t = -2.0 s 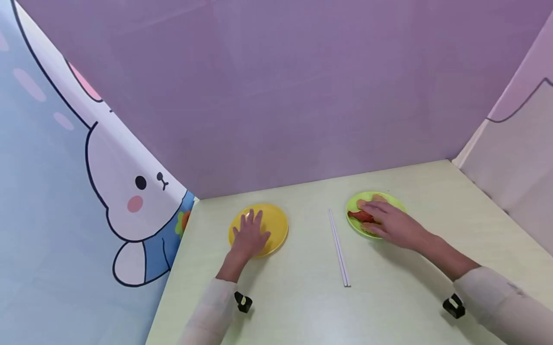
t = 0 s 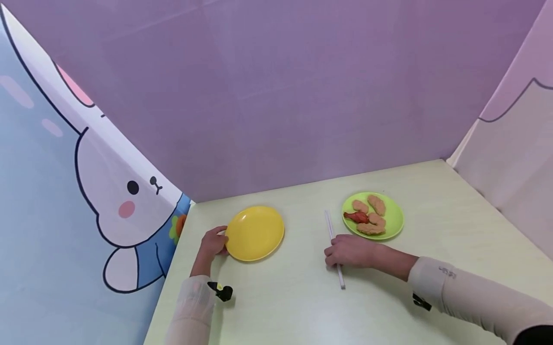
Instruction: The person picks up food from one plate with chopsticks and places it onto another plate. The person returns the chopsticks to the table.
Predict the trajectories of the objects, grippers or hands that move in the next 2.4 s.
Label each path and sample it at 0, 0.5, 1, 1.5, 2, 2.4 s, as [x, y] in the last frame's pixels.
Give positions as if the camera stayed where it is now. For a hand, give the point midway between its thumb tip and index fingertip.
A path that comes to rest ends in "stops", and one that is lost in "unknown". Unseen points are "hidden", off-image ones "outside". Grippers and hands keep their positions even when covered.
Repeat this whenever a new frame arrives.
pair of white chopsticks: [335, 250] [336, 250] [324, 252] [326, 224] stops
right hand: [335, 267] [334, 267] [321, 245] [325, 223] stops

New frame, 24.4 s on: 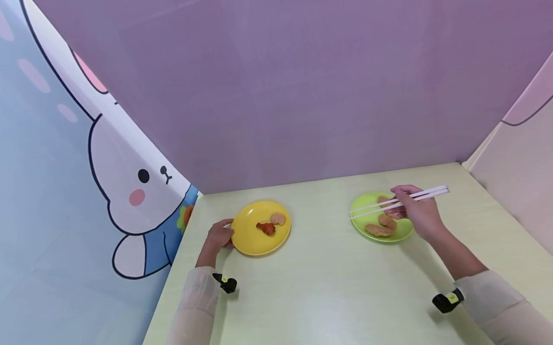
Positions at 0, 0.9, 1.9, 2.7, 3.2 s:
pair of white chopsticks: [399, 202] [419, 205] [430, 210] stops
right hand: [392, 191] [410, 193] [421, 197] stops

